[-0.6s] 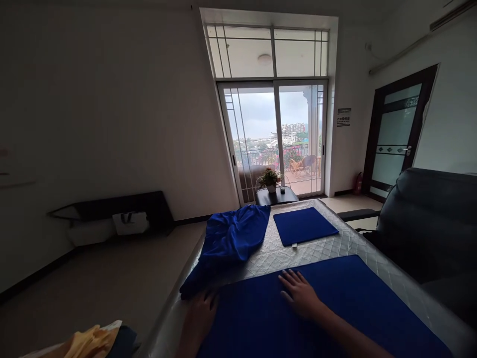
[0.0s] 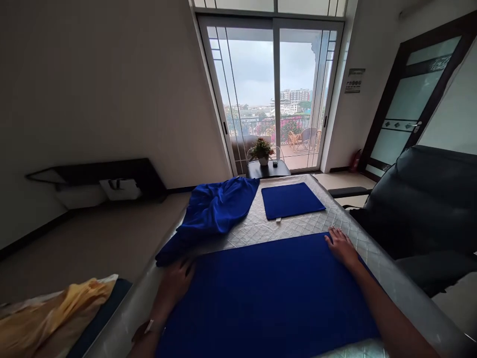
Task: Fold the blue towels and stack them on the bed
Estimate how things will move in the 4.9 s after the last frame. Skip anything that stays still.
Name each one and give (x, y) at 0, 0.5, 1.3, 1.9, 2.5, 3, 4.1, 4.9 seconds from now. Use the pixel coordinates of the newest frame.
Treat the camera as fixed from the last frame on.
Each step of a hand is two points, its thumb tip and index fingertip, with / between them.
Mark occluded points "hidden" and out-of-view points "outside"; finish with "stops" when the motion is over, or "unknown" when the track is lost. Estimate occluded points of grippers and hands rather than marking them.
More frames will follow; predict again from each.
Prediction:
right hand: (326, 238)/(329, 228) (329, 238)/(332, 228) (229, 278)/(234, 257) (326, 244)/(329, 233) (327, 243)/(332, 232) (212, 282)/(220, 261) (334, 243)/(337, 232) (196, 295)/(212, 268)

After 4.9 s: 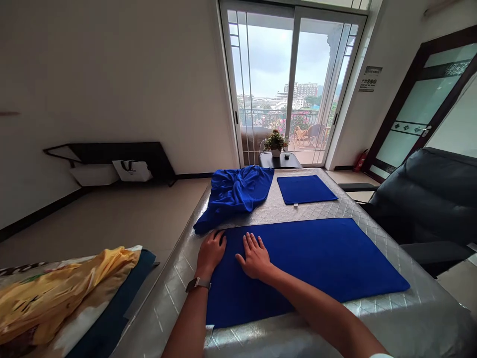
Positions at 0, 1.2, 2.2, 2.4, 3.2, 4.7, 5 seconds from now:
blue towel with white tag: (297, 264) (297, 264) (297, 264) (297, 264) (297, 264) (288, 263) (274, 266)
left hand: (225, 236)/(226, 230) (226, 238)/(226, 231) (238, 290)/(233, 269) (236, 291)/(234, 271) unknown
right hand: (237, 253)/(244, 235) (344, 226)/(346, 217) (289, 272)/(290, 251) (343, 257)/(341, 243) (358, 218)/(354, 215) (338, 211)/(343, 215) (283, 205)/(281, 204)

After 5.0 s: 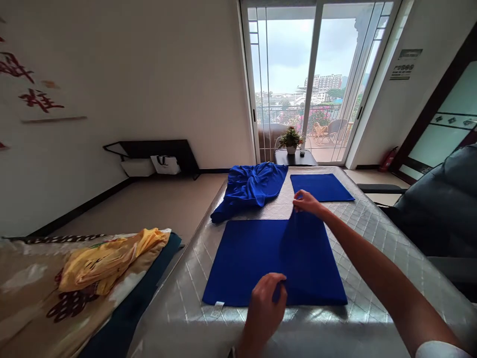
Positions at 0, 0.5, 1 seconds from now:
blue towel with white tag: (279, 259) (263, 266) (261, 267)
left hand: (280, 284)/(286, 280) (203, 292)/(202, 287) (204, 298)/(201, 295)
right hand: (292, 202)/(291, 200) (228, 222)/(225, 222) (229, 222)/(226, 221)

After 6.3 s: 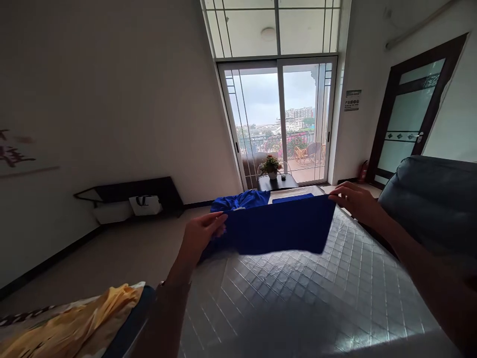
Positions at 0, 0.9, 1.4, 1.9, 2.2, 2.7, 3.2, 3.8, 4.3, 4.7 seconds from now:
blue towel with white tag: (277, 227) (285, 274) (283, 280) stops
left hand: (228, 217)/(226, 217) (243, 317)/(245, 317) (238, 329)/(243, 325) (239, 326)/(242, 318) (315, 285)/(313, 271) (265, 301)/(257, 281) (257, 309)/(245, 288) (304, 262)/(297, 249) (251, 275)/(242, 262) (252, 271)/(242, 261)
right hand: (333, 199)/(331, 198) (343, 304)/(334, 303) (343, 308)/(336, 310) (308, 289)/(309, 271) (314, 289)/(311, 271) (312, 289)/(312, 271) (301, 252)/(301, 242) (302, 251)/(302, 240) (301, 250)/(302, 240) (299, 247)/(300, 237)

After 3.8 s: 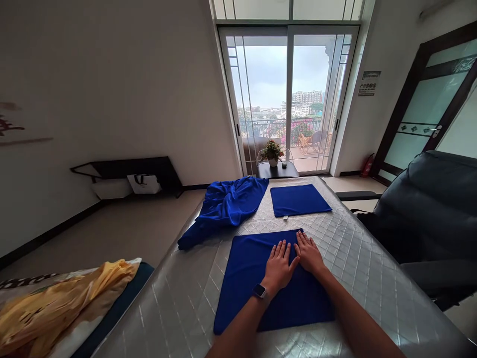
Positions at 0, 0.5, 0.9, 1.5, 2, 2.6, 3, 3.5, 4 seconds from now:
left hand: (297, 258)/(291, 243) (240, 266)/(233, 251) (242, 263)/(233, 251) (282, 240)/(277, 231) (251, 243)/(243, 234) (251, 243)/(242, 233) (284, 243)/(279, 231) (258, 248)/(250, 237) (247, 250)/(237, 240)

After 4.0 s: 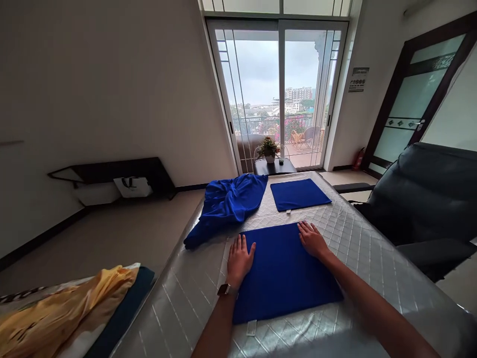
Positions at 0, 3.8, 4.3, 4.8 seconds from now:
blue towel with white tag: (282, 268) hidden hidden (356, 286)

